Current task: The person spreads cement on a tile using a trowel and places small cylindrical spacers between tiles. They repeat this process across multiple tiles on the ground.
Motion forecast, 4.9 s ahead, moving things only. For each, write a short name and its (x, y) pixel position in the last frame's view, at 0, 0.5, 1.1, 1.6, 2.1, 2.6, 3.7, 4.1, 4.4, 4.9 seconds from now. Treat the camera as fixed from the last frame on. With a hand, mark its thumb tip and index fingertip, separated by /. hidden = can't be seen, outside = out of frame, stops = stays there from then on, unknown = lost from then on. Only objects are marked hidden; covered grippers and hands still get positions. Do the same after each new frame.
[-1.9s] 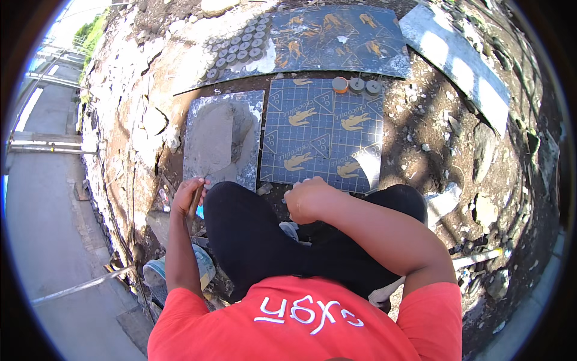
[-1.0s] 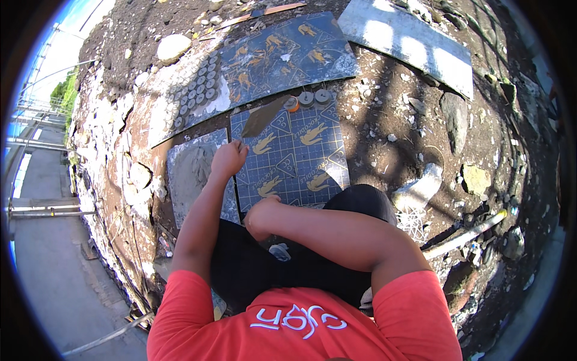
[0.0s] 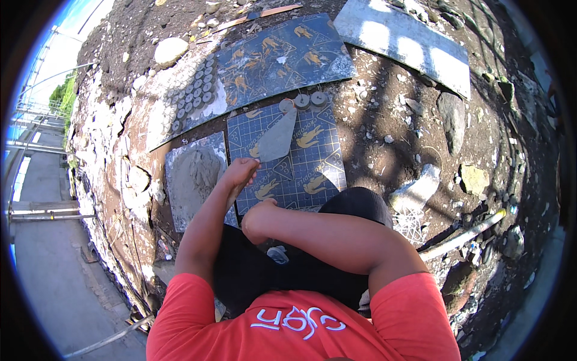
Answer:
pointed trowel with wooden handle: (270, 151) (250, 131) (255, 126) (252, 130) (264, 140) (259, 145) (266, 146) (273, 150) (265, 143) (260, 146)
left hand: (258, 160)/(259, 169) (237, 144)/(232, 146) (241, 136)/(237, 143) (239, 143)/(238, 150) (251, 152)/(252, 158) (244, 155)/(249, 163) (256, 157)/(262, 164) (259, 161)/(265, 169) (255, 157)/(259, 163) (251, 161)/(254, 166)
right hand: (261, 236)/(259, 231) (258, 239)/(258, 230) (263, 240)/(257, 228) (262, 240)/(257, 230) (261, 241)/(256, 230) (259, 241)/(254, 231) (253, 243)/(250, 236) stops

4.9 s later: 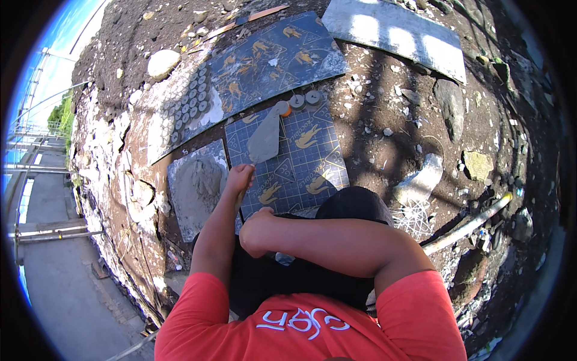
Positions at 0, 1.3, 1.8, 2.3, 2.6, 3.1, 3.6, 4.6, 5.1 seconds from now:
pointed trowel with wooden handle: (260, 151) (269, 150) (276, 155) (271, 144) (272, 157) (264, 148) (262, 136) (262, 144) (271, 140)
left hand: (252, 166)/(255, 171) (261, 163)/(269, 169) (262, 167)/(270, 174) (263, 159)/(268, 164) (264, 171)/(268, 178) (256, 163)/(258, 170) (252, 149)/(252, 157) (255, 160)/(256, 157) (269, 160)/(264, 154)

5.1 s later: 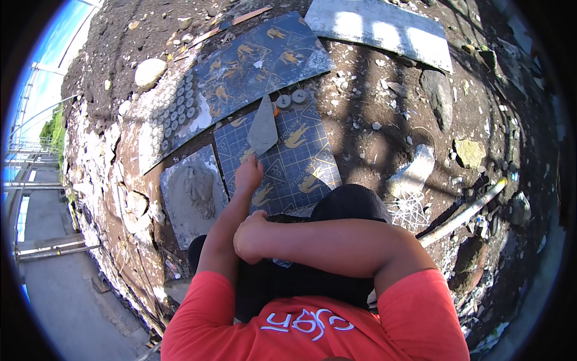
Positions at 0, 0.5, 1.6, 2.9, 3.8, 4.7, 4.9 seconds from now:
pointed trowel with wooden handle: (261, 142) (263, 149) (250, 144) (253, 149) (255, 155) (244, 149) (247, 151)
left hand: (259, 162)/(254, 156) (261, 169)/(255, 164) (241, 164)/(238, 157) (244, 169)/(240, 161) (245, 173)/(242, 167) (240, 168)/(236, 163) (242, 170)/(238, 165)

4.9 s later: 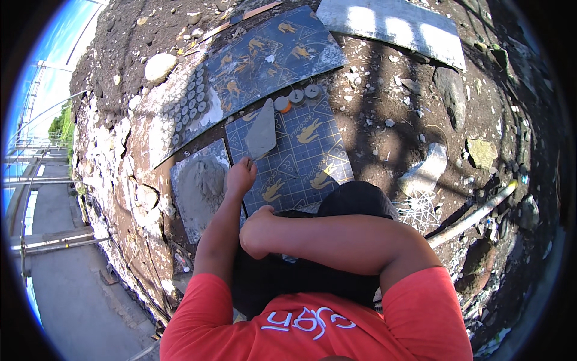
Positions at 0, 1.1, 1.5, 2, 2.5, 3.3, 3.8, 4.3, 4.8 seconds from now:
pointed trowel with wooden handle: (259, 145) (265, 140) (257, 143) (272, 142) (273, 152) (268, 150) (264, 135) (265, 141) (275, 151)
left hand: (254, 165)/(249, 160) (259, 160)/(255, 154) (254, 163)/(248, 158) (268, 161)/(262, 156) (268, 172)/(263, 167) (262, 171)/(257, 165) (258, 156)/(253, 151) (261, 160)/(256, 155) (268, 169)/(263, 163)

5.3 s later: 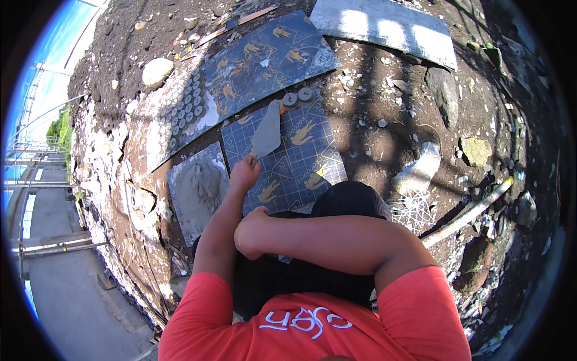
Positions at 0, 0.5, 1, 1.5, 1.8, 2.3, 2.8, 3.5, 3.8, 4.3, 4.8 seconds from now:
pointed trowel with wooden handle: (263, 145) (258, 147) (233, 143) (162, 226) (171, 266) (185, 242) (194, 232) stops
bunch of thin metal wires: hidden hidden hidden hidden hidden hidden hidden (400, 209) (402, 208) (417, 202) (458, 180)
left hand: (258, 164)/(253, 159) (254, 167)/(249, 162) (235, 161)/(230, 155) (192, 233)/(191, 236) (211, 261)/(212, 265) (218, 237)/(214, 239) (202, 242)/(204, 245) (144, 224)/(150, 228) (153, 201)/(157, 207) (170, 150)/(174, 159) (259, 137)/(252, 148)
right hand: (254, 249)/(250, 242) (258, 247)/(253, 241) (266, 248)/(262, 241) (282, 245)/(284, 226) (282, 245)/(282, 222) (280, 244)/(290, 221) (387, 147)/(395, 142) (404, 211)/(412, 208) (406, 212)/(412, 207) (417, 200)/(419, 200) (450, 175)/(452, 181)

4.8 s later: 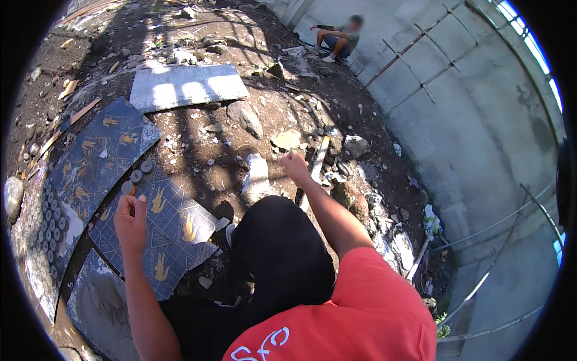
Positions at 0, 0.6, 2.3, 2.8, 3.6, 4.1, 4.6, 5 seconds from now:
bunch of thin metal wires: (286, 156) (140, 149) (149, 188) (146, 177) (145, 177) (139, 180) (146, 194) (148, 196)
left hand: (138, 196)/(136, 211) (126, 193)/(132, 190) (156, 196)/(149, 198) (151, 197)/(148, 200) (147, 201)/(146, 209) (149, 203)/(147, 206) (143, 207)/(139, 199) (146, 203)/(143, 202)
right hand: (278, 157)/(283, 160) (144, 137)/(146, 130) (142, 175)/(142, 185) (142, 160)/(143, 173) (139, 158)/(143, 173) (137, 184)/(144, 188) (152, 192)/(155, 193) (149, 195)/(157, 199)

